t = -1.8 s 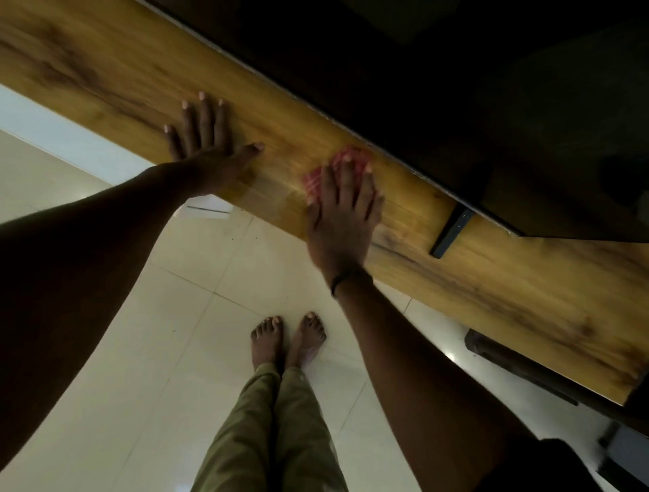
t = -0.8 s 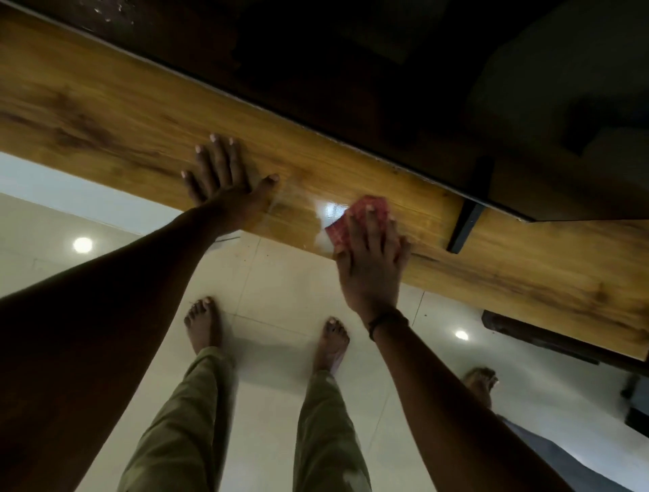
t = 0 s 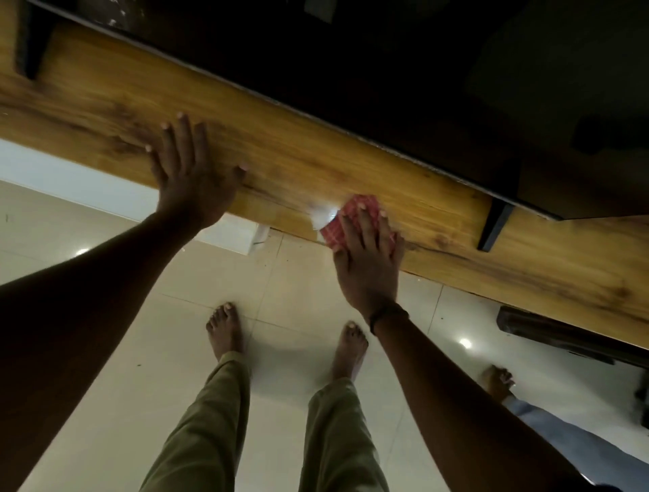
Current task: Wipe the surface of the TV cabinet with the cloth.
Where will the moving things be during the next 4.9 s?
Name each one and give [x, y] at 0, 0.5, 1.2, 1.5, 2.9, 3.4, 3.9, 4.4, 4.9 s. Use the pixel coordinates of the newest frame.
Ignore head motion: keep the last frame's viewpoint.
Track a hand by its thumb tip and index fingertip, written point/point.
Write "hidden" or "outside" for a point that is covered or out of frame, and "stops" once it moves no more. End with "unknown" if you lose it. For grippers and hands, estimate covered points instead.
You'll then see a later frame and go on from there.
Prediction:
red checked cloth: [356, 223] [327, 135] [343, 185] [311, 140] [176, 77] [165, 155] [120, 102] [77, 50] [57, 124]
left hand: [251, 171]/[211, 141] [205, 271]/[202, 257] [200, 277]/[193, 267] unknown
right hand: [350, 241]/[357, 210] [327, 146]/[337, 142] [333, 206]/[340, 175] [301, 153]/[315, 130] [173, 87]/[190, 67] [168, 182]/[162, 145] [182, 66]/[180, 96] [62, 71]/[77, 42] [53, 162]/[38, 120]

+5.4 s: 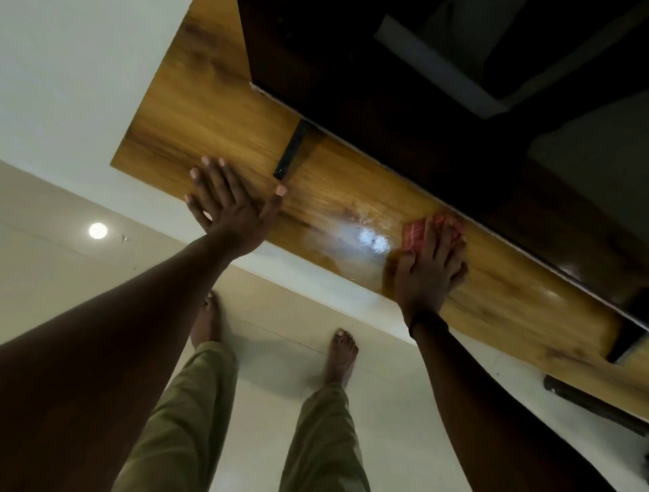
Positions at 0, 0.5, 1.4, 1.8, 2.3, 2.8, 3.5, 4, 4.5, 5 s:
red checked cloth: [431, 234] [288, 203] [270, 233] [246, 133] [244, 128] [275, 67] outside [158, 129] [275, 60] [190, 44]
left hand: [285, 185]/[226, 162] [265, 189]/[223, 161] [207, 148]/[156, 115] [201, 144]/[157, 115] [129, 122]/[129, 96] [118, 74]/[101, 42] [119, 75]/[104, 47] [111, 67]/[105, 44] [115, 73]/[105, 46] [109, 64]/[103, 43]
right hand: [410, 245]/[430, 223] [248, 236]/[271, 196] [252, 254]/[252, 212] [217, 164]/[241, 124] [217, 136]/[258, 122] [254, 66]/[296, 63] outside [132, 147]/[155, 111] [248, 65]/[290, 59] [156, 65]/[191, 38]

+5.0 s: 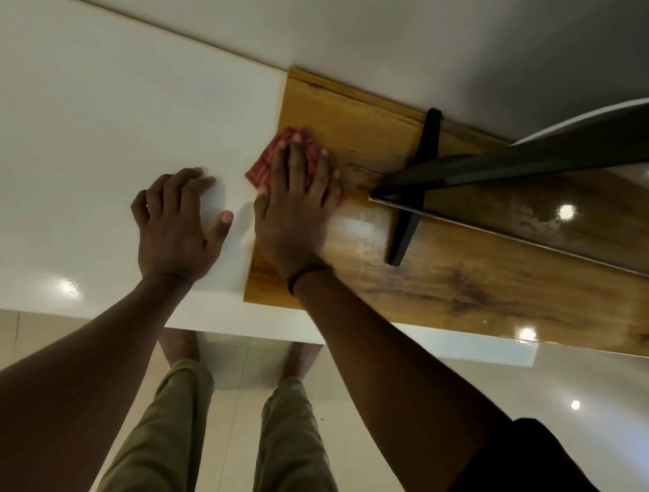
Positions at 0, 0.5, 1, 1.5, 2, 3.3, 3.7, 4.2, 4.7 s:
red checked cloth: [289, 164] [335, 269] [345, 188] [286, 152] [238, 253] [224, 72] [144, 52] [85, 48] outside
left hand: [221, 208]/[199, 182] [213, 206]/[199, 182] [216, 206]/[199, 182] [215, 207]/[201, 184] [118, 194]/[112, 171] [108, 193]/[98, 172] [106, 193]/[97, 174] outside outside
right hand: [263, 195]/[287, 156] [315, 292]/[324, 256] [326, 197]/[357, 172] [266, 173]/[294, 138] [220, 278]/[220, 232] [218, 85]/[236, 56] [141, 90]/[135, 34] [97, 84]/[75, 29] outside

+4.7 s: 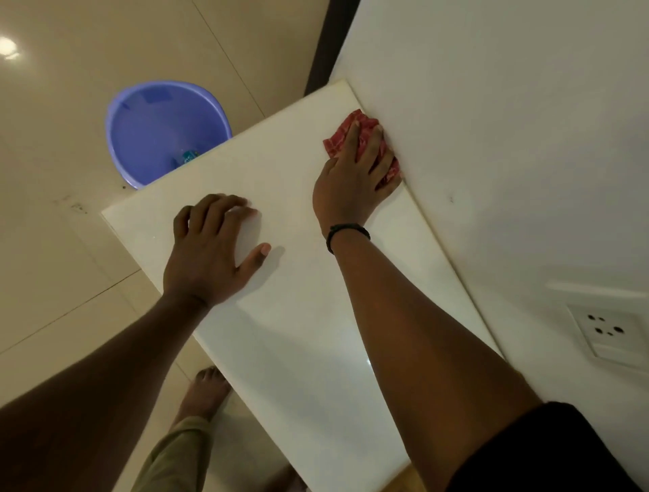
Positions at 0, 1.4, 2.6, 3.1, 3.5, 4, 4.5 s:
red checked cloth: [360, 145] [152, 184] [233, 232] [228, 196] [320, 96] [368, 173] [291, 205]
left hand: [260, 240]/[241, 212] [108, 260]/[133, 237] [154, 206]/[126, 191] [169, 202]/[126, 190] [173, 200]/[126, 191] [172, 202]/[124, 191] [171, 207]/[122, 191]
right hand: [341, 163]/[362, 131] [150, 201]/[160, 172] [232, 254]/[232, 215] [233, 225]/[228, 186] [308, 112]/[317, 81] [361, 192]/[370, 161] [279, 239]/[287, 203]

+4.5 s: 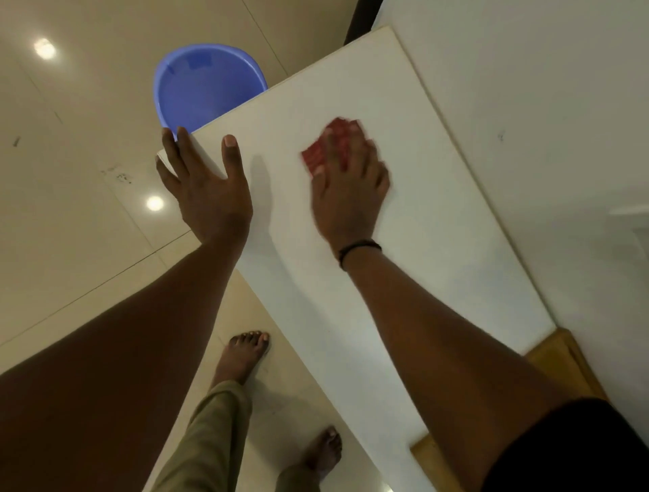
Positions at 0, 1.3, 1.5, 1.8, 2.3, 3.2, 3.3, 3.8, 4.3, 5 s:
red checked cloth: [335, 149] [401, 266] [364, 230] [314, 317] [489, 246] [500, 314] [468, 338] [360, 358] [390, 409] [352, 343]
right hand: [322, 183]/[330, 148] [391, 281]/[401, 250] [344, 249]/[360, 220] [312, 340]/[318, 306] [473, 258]/[496, 235] [475, 328]/[494, 307] [446, 349]/[469, 328] [333, 356]/[363, 340] [371, 413]/[399, 402] [329, 339]/[356, 333]

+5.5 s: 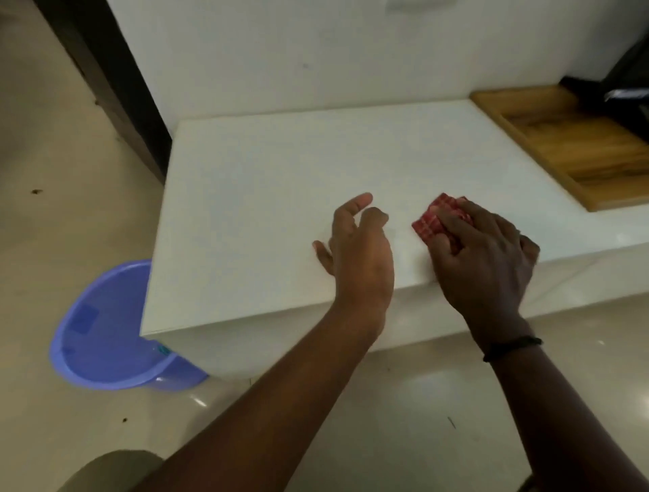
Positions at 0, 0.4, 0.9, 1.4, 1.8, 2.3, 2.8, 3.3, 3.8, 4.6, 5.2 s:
red checked cloth: [444, 221] [316, 250] [250, 251] [200, 272] [226, 278] [255, 286] [247, 287] [273, 294] [262, 289] [321, 282] [422, 267]
left hand: [378, 214]/[382, 198] [228, 247]/[226, 231] [174, 231]/[167, 229] [131, 223]/[143, 228] [128, 222]/[142, 227] [146, 223]/[147, 230] [147, 234]/[145, 236] [159, 232]/[148, 232] [118, 238]/[128, 237] [195, 260]/[170, 238] [335, 295]/[323, 265]
right hand: [441, 233]/[444, 208] [314, 275]/[316, 249] [236, 271]/[246, 244] [187, 284]/[197, 255] [228, 294]/[239, 273] [271, 318]/[241, 285] [264, 317]/[240, 288] [280, 330]/[266, 295] [284, 314]/[248, 294] [325, 307]/[308, 280] [412, 289]/[407, 262]

